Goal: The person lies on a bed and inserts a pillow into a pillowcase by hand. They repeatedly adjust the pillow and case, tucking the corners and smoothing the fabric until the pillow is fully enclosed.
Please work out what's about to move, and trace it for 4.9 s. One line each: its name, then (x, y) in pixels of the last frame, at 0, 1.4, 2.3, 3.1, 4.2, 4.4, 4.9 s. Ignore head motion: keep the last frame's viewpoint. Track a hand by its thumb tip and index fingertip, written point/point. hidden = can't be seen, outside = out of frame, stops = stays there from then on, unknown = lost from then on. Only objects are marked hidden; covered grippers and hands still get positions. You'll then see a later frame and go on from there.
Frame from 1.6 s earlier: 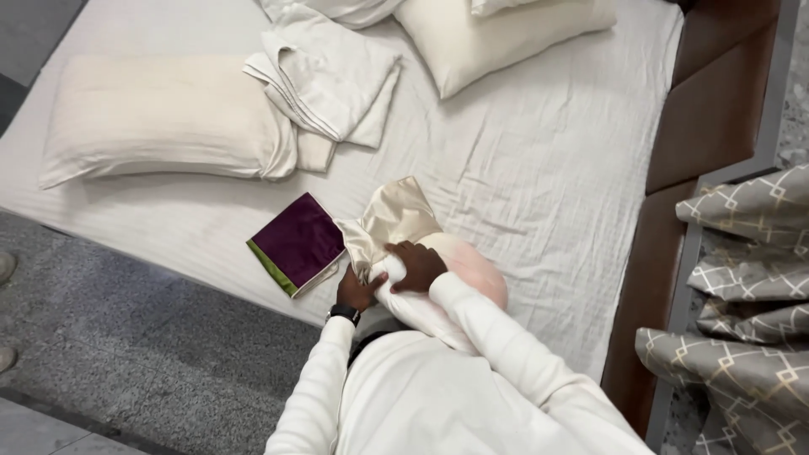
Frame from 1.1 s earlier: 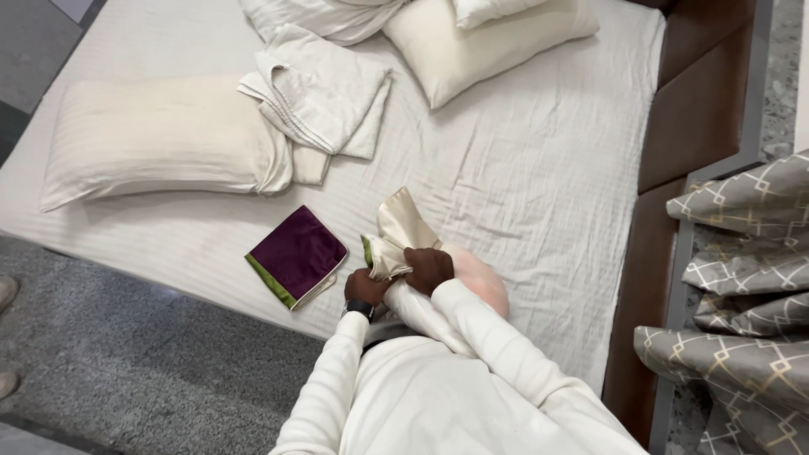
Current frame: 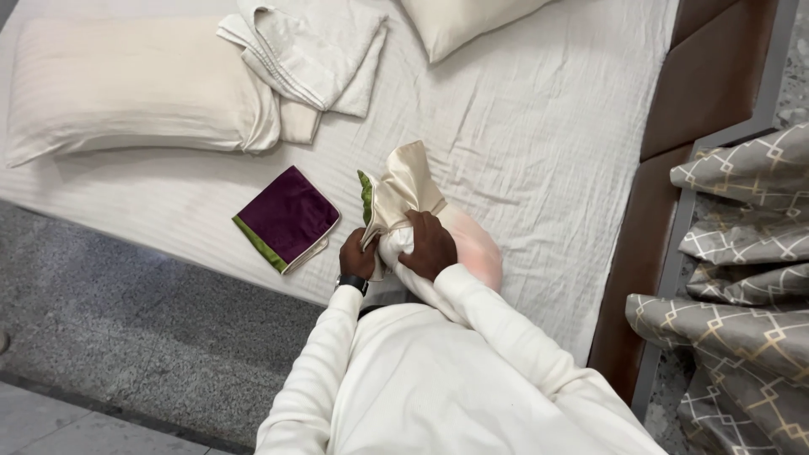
small white and pink pillow: (458, 255) (432, 262) (354, 274) (369, 266) (345, 273) (348, 272) (387, 294)
red, green and cream satin pillowcase: (402, 196) (390, 196) (353, 190) (361, 184) (362, 203) (361, 197) (383, 232)
left hand: (375, 236)/(374, 232) (370, 250)/(359, 249) (342, 226)/(318, 204) (352, 216)/(355, 213) (334, 221)/(333, 211) (341, 238)/(339, 221) (342, 256)/(335, 253)
right hand: (399, 257)/(406, 215) (467, 232)/(476, 228) (363, 269)/(365, 239) (375, 237)/(380, 206) (401, 269)/(404, 220) (407, 260)/(401, 208) (418, 283)/(410, 284)

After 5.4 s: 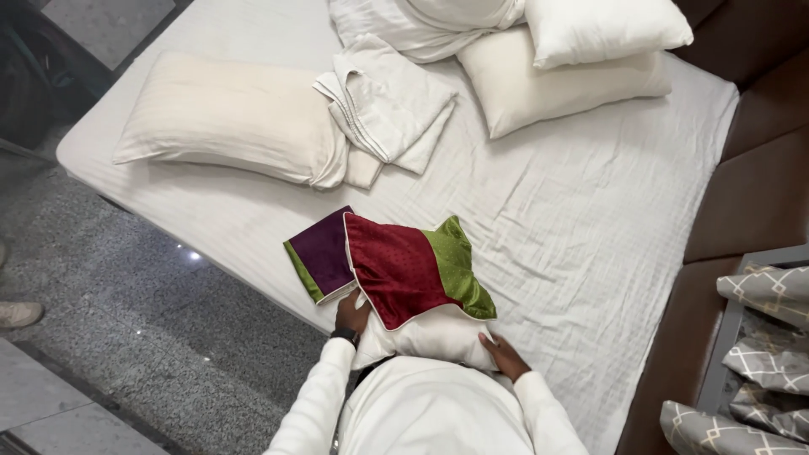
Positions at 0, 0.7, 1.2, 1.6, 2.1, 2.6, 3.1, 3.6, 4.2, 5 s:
small white and pink pillow: (427, 331) (447, 304) (417, 307) (407, 301) (397, 295) (401, 310) (365, 272) (384, 274) (412, 284) (434, 285)
red, green and cream satin pillowcase: (415, 268) (451, 233) (448, 234) (440, 223) (410, 215) (394, 215) (361, 221) (364, 218) (442, 212) (455, 211)
left hand: (371, 297)/(363, 282) (425, 254)/(421, 239) (417, 268)/(408, 253) (391, 258)/(389, 243) (372, 247)/(381, 253) (404, 286)/(380, 235) (316, 275)/(304, 273) (331, 284)/(296, 273) (408, 245)/(392, 239) (434, 257)/(415, 238)
right hand: (478, 333)/(489, 325) (469, 324)/(479, 288) (410, 341)/(413, 330) (403, 299)/(407, 255) (405, 250)/(403, 240) (386, 264)/(391, 272) (379, 305)/(370, 285) (433, 258)/(446, 254) (410, 290)/(408, 288) (456, 244)/(455, 235)

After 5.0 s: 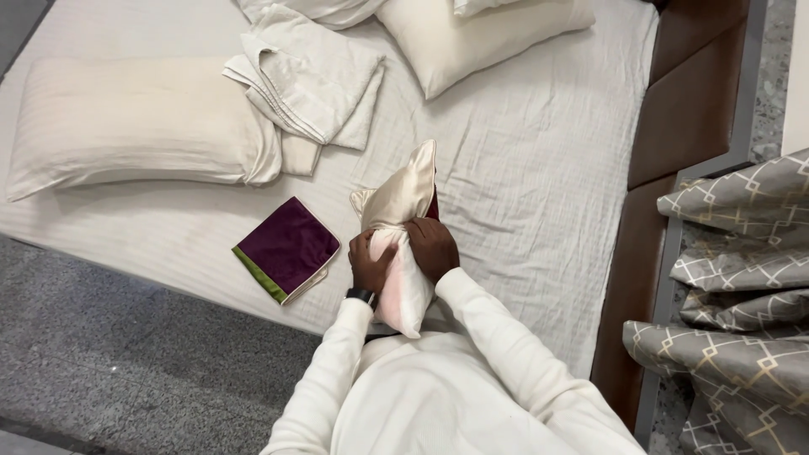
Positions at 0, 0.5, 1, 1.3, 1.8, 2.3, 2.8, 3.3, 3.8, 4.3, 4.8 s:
small white and pink pillow: (402, 278) (423, 290) (446, 278) (440, 281) (443, 281) (439, 284) (445, 282) (448, 289) (434, 305) (418, 297) (421, 297)
red, green and cream satin pillowcase: (404, 197) (422, 207) (427, 206) (428, 210) (426, 215) (424, 213) (426, 213) (428, 216) (405, 223) (398, 223) (403, 235)
left hand: (396, 249)/(372, 233) (413, 251)/(395, 226) (431, 255)/(424, 239) (430, 267)/(420, 255) (437, 288)/(422, 251) (445, 302)/(433, 252) (438, 290)/(437, 255) (446, 290)/(436, 251) (430, 275)/(418, 253) (396, 271)/(396, 259) (373, 277)/(369, 256)
right hand: (412, 234)/(409, 225) (418, 250)/(419, 251) (444, 245)/(465, 226) (445, 242)/(462, 230) (453, 242)/(466, 232) (444, 246)/(446, 236) (450, 243)/(454, 237) (448, 243)/(454, 241) (428, 275)/(428, 268) (427, 264)/(423, 247) (436, 256)/(458, 228)

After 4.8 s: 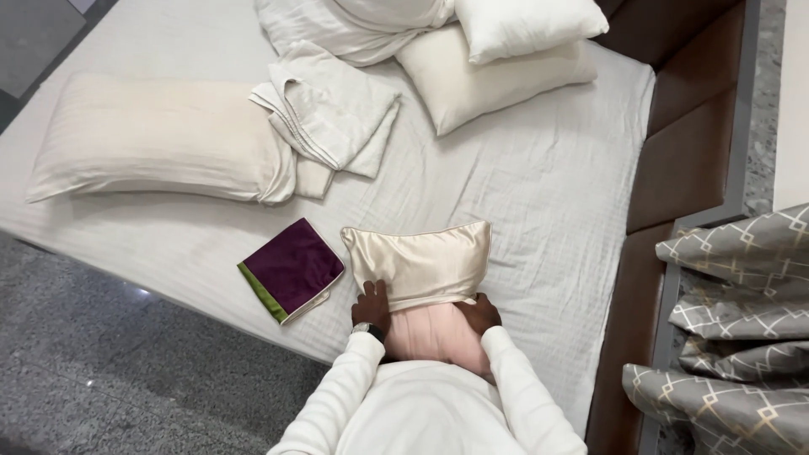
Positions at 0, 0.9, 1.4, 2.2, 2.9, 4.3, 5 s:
small white and pink pillow: (427, 329) (432, 323) (424, 296) (430, 292) (441, 324) (446, 340) (447, 326)
red, green and cream satin pillowcase: (417, 265) (423, 228) (403, 218) (437, 216) (445, 255) (448, 279) (443, 263)
left hand: (381, 304)/(379, 281) (432, 305)/(398, 245) (412, 276)/(397, 245) (438, 304)/(419, 254) (438, 325)/(420, 280) (439, 346)/(403, 321) (438, 306)/(436, 282)
right hand: (448, 289)/(473, 266) (424, 288)/(443, 268) (427, 276)/(431, 256) (468, 242)/(457, 246) (465, 306)/(464, 305) (457, 326)/(460, 313) (499, 327)/(489, 333)

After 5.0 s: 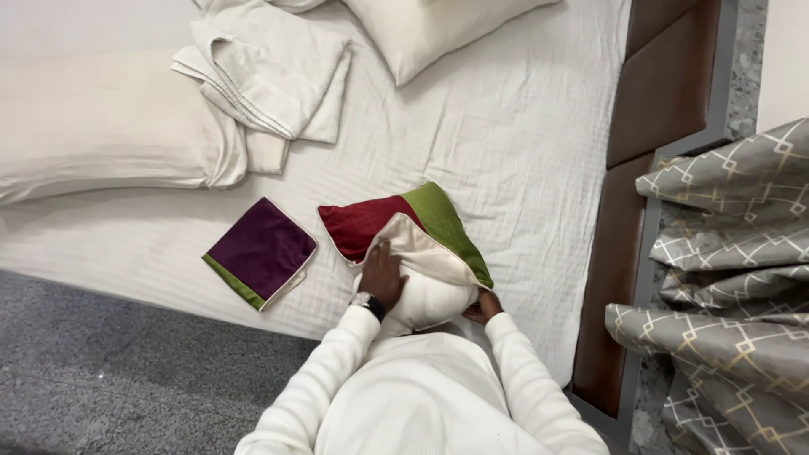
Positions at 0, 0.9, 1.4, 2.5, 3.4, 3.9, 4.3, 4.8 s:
small white and pink pillow: (422, 291) (396, 271) (387, 271) (451, 234) (405, 237) (401, 218) (388, 224) (380, 225)
red, green and cream satin pillowcase: (407, 227) (381, 186) (379, 189) (425, 175) (442, 226) (442, 222) (433, 228) (427, 229)
left hand: (406, 277)/(399, 253) (348, 224)/(358, 238) (357, 234)/(330, 240) (404, 222)/(396, 207) (378, 265)/(368, 260) (375, 262)/(370, 263) (376, 256)/(366, 263) (368, 264)/(349, 264)
right hand: (477, 279)/(468, 285) (406, 262)/(434, 231) (386, 238)/(412, 200) (466, 260)/(470, 253) (391, 326)/(372, 288) (384, 284)/(375, 252) (372, 296)/(370, 252) (390, 300)/(392, 286)

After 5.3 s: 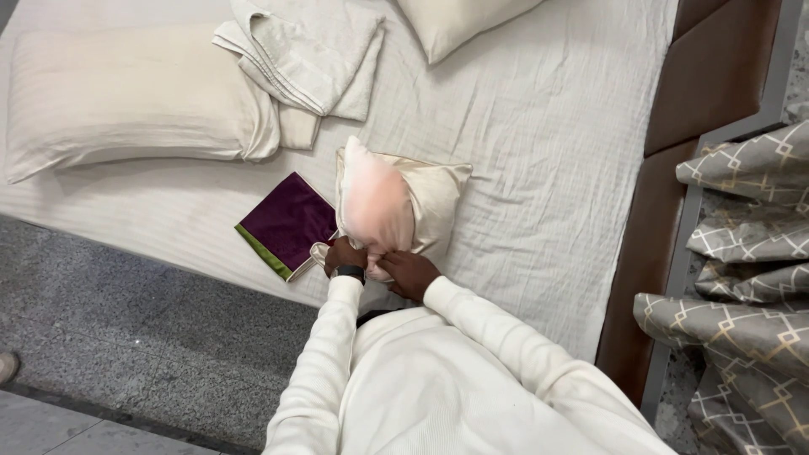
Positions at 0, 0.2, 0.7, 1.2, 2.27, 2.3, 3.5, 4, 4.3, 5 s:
small white and pink pillow: (377, 205) (377, 202) (363, 205) (362, 210) (363, 206) (364, 207) (388, 239) (385, 230) (395, 240) (455, 227)
red, green and cream satin pillowcase: (430, 205) (433, 204) (423, 205) (421, 207) (421, 199) (422, 199) (444, 213) (441, 196) (444, 197) (473, 171)
left hand: (366, 249)/(352, 242) (365, 251)/(350, 244) (352, 240)/(335, 247) (351, 247)/(333, 249) (354, 246)/(344, 258) (356, 247)/(345, 259) (366, 265)/(372, 268) (348, 232)/(365, 242) (369, 227)/(385, 239) (428, 237)/(430, 229)
right hand: (390, 289)/(377, 264) (397, 295)/(375, 263) (386, 276)/(365, 266) (391, 271)/(382, 263) (392, 269)/(390, 262) (392, 269)/(392, 264) (424, 248)/(434, 231) (420, 220)/(426, 211) (415, 215)/(417, 216) (456, 199)/(464, 173)

